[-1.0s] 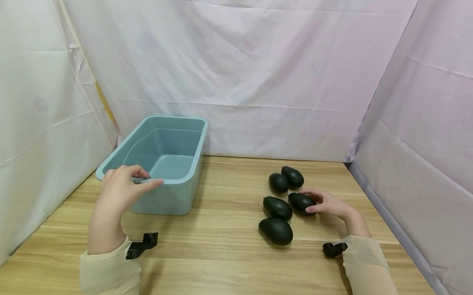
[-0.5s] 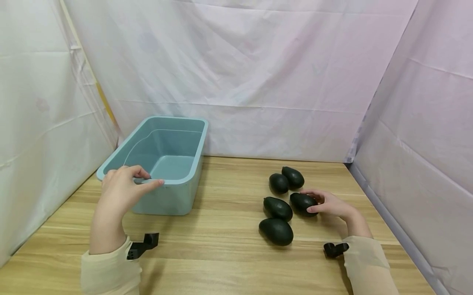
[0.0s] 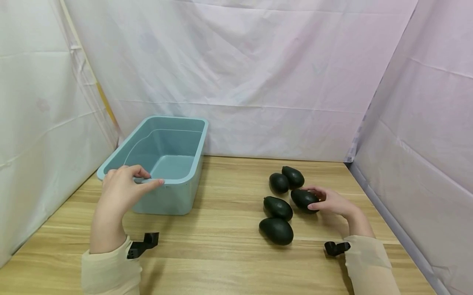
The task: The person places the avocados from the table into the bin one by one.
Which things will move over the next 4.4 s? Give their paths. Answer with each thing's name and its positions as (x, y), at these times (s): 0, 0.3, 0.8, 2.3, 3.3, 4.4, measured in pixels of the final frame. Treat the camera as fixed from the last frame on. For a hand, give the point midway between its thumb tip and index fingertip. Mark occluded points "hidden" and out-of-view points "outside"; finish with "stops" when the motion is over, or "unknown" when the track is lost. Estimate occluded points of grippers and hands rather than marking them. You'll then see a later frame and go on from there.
dark green avocado: (305, 201) (305, 199) (305, 197) (305, 194) (304, 191) (302, 190)
right hand: (307, 199) (308, 198) (307, 195) (308, 192) (307, 190) (304, 189)

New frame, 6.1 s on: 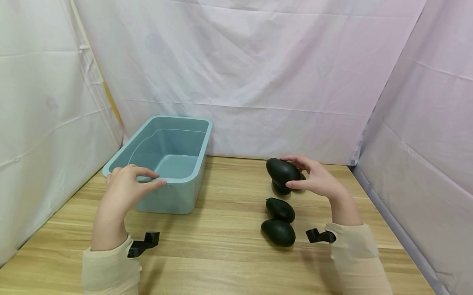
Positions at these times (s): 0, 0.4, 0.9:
dark green avocado: (284, 173) (277, 170) (270, 168)
right hand: (285, 172) (279, 169) (270, 167)

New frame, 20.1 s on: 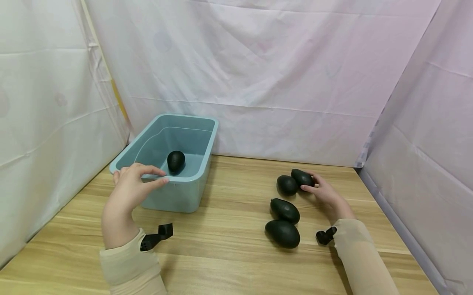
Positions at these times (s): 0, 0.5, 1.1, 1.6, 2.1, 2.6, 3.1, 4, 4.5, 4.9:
dark green avocado: (302, 179) (305, 177) (307, 176) (308, 174) (311, 172) (311, 171) (308, 169) (298, 164) (287, 161) (276, 158)
right hand: (305, 179) (307, 177) (309, 175) (312, 174) (314, 171) (315, 170) (311, 169) (300, 163) (288, 159) (276, 157)

